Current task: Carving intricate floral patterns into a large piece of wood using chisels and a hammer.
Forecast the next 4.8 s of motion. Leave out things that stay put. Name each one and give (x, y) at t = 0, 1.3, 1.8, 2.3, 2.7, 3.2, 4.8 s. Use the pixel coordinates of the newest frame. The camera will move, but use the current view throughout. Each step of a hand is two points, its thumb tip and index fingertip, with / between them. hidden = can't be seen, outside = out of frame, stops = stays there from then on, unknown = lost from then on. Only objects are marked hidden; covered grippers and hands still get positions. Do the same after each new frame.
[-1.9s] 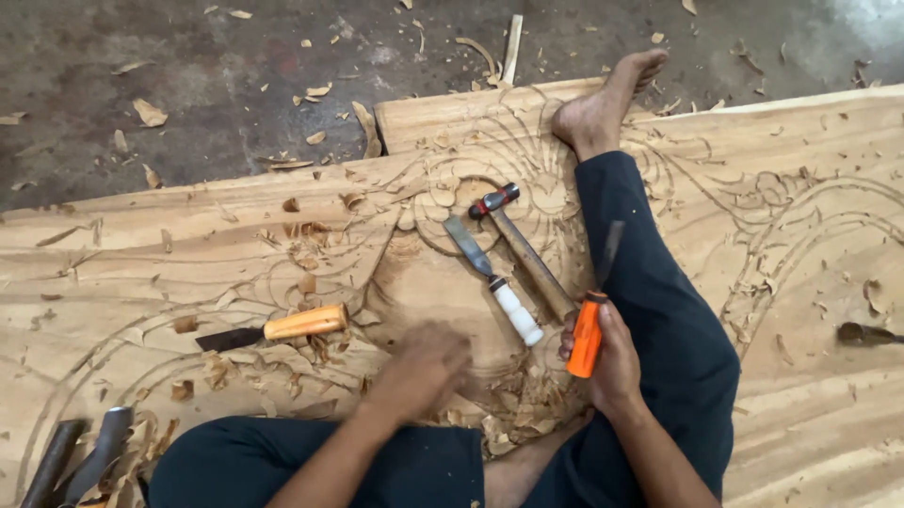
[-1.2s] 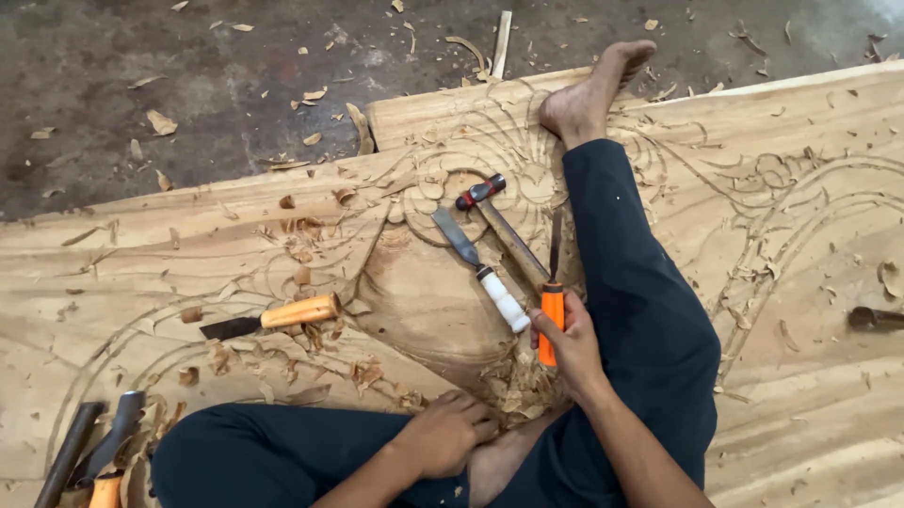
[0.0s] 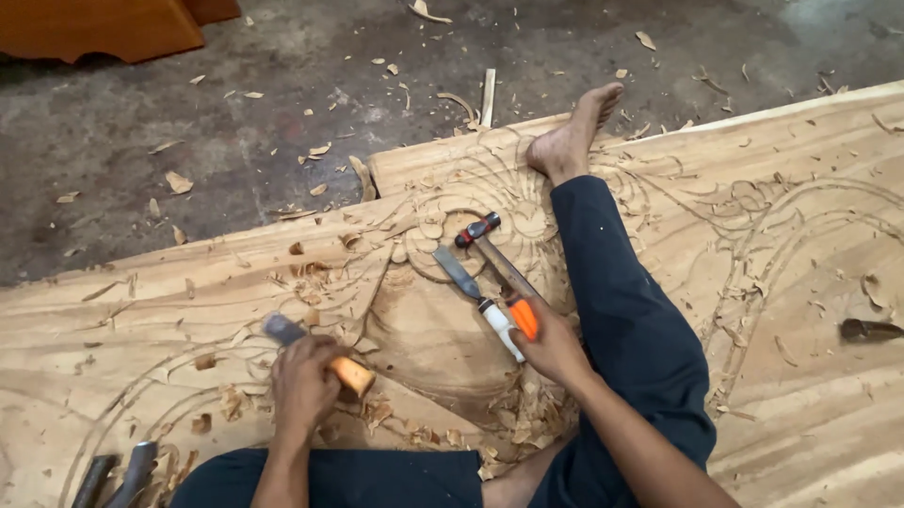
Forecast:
narrow chisel with bright orange handle: (517, 305) (794, 399) (761, 392) stops
white-handled chisel: (482, 302) (738, 361) stops
wide chisel with light orange handle: (321, 354) (577, 367) (820, 446) (790, 405) stops
ball-peen hammer with wooden handle: (501, 265) (501, 265) (501, 265) (501, 265) (496, 260) (521, 192) (672, 236)
left hand: (327, 370)/(340, 349) (614, 372)/(616, 342) (706, 454)/(738, 429) (200, 391)/(217, 366) (290, 378)/(294, 360) (330, 240)/(327, 213) (425, 168)/(431, 156)
right hand: (513, 332)/(519, 304) (761, 404)/(764, 415) (777, 456)/(766, 436) (789, 404)/(826, 388) (513, 296)/(517, 263) (524, 211)/(525, 197) (634, 487)/(653, 488)

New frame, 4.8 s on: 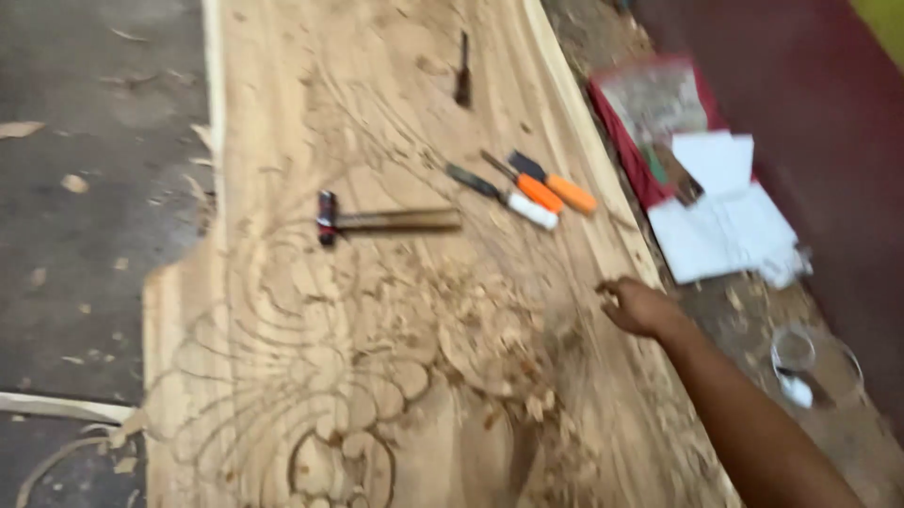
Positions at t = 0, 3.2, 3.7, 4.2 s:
narrow chisel with bright orange handle: (520, 179) (478, 371) (494, 427) (510, 483)
right hand: (601, 296)/(596, 278) (458, 400)/(479, 386) unknown

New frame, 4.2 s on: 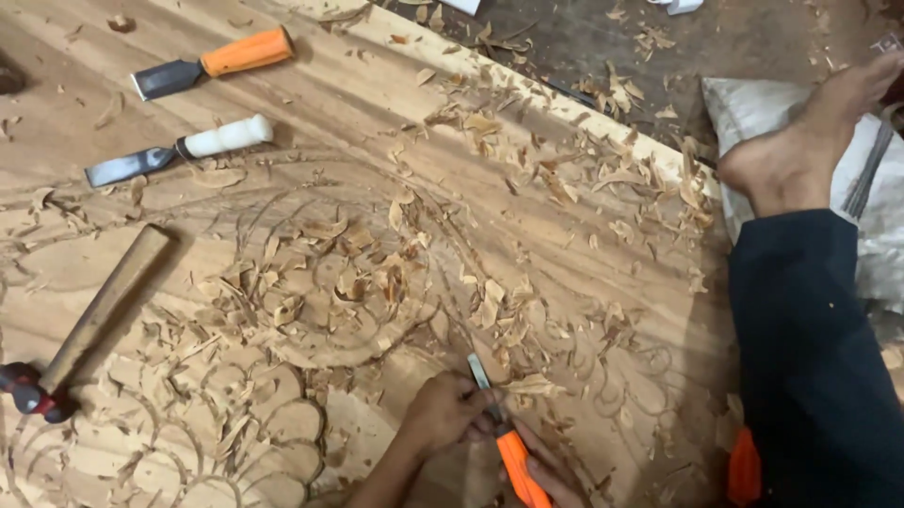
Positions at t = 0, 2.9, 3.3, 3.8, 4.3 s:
narrow chisel with bright orange handle: (506, 432) (511, 421) (566, 399) (513, 425) (514, 419)
left hand: (496, 390)/(489, 410) (480, 376)/(486, 387) (504, 392)/(505, 391) (499, 393)/(492, 410) (497, 382)/(498, 400)

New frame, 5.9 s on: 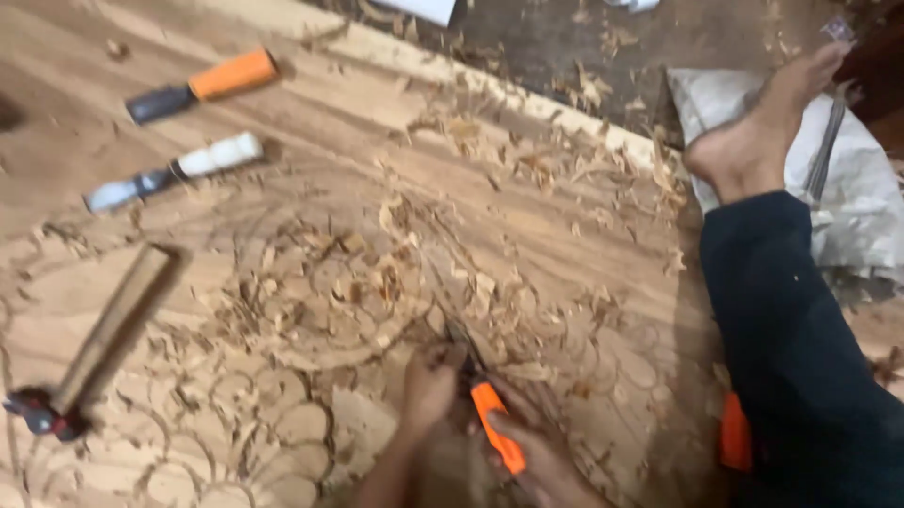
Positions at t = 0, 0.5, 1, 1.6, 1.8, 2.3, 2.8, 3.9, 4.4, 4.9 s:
narrow chisel with bright orange handle: (479, 384) (566, 384) (542, 400) (506, 408) (504, 407) (504, 396) (473, 415) (463, 415) (513, 408) (586, 332)
left hand: (459, 350)/(466, 356) (466, 334)/(458, 313) (446, 312)/(445, 307) (492, 377)/(493, 388) (490, 374)/(489, 389) (485, 370)/(484, 381) (465, 378)/(465, 396) (444, 368)/(456, 376) (463, 389)/(461, 395) (438, 335)/(432, 326)
right hand: (504, 408)/(495, 380) (556, 433)/(574, 381) (547, 448)/(547, 395) (527, 434)/(512, 399) (525, 433)/(510, 398) (519, 425)/(505, 387) (484, 454)/(485, 408) (478, 453)/(477, 397) (521, 444)/(524, 398) (563, 361)/(584, 321)

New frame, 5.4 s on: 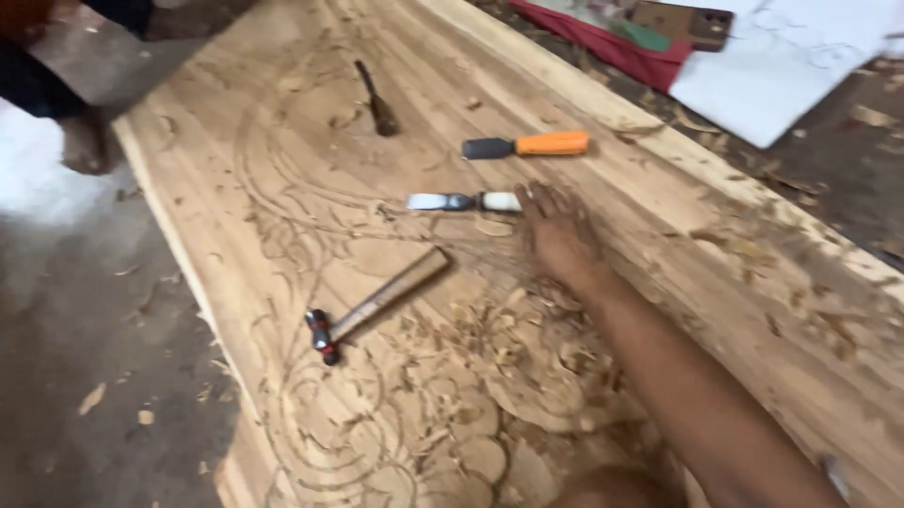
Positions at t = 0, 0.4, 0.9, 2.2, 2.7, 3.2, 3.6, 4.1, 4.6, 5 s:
white-handled chisel: (479, 202) (536, 251) outside outside outside outside outside outside outside outside
left hand: outside/(642, 492) (623, 504)/(623, 492) outside (654, 507)/outside (647, 476)/(629, 490) outside outside outside outside outside
right hand: (526, 234)/(524, 189) (578, 296)/(584, 278) outside outside outside outside outside outside outside outside

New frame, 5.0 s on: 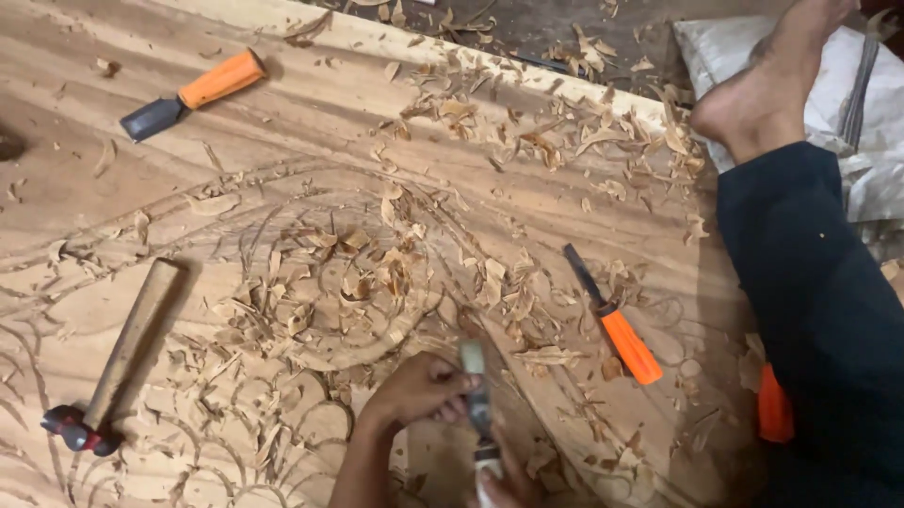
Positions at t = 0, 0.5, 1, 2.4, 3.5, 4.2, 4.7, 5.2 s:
narrow chisel with bright orange handle: (609, 312) (609, 312) (609, 312) (609, 312) (508, 398) (506, 394) (473, 383) (477, 388)
white-handled chisel: (486, 447) (461, 432) (464, 425) (665, 292) (646, 296) stops
left hand: (466, 370)/(465, 382) (467, 362)/(463, 376) (472, 349)/(465, 365) (442, 317)/(447, 307) (490, 361)/(499, 377) (488, 357)/(492, 381) (460, 343)/(471, 356) (460, 331)/(466, 341)
right hand: outside outside/(829, 5) outside/(802, 18) (660, 325)/(668, 280) (525, 458)/(518, 392) (584, 389)/(593, 337) (716, 55)/outside outside

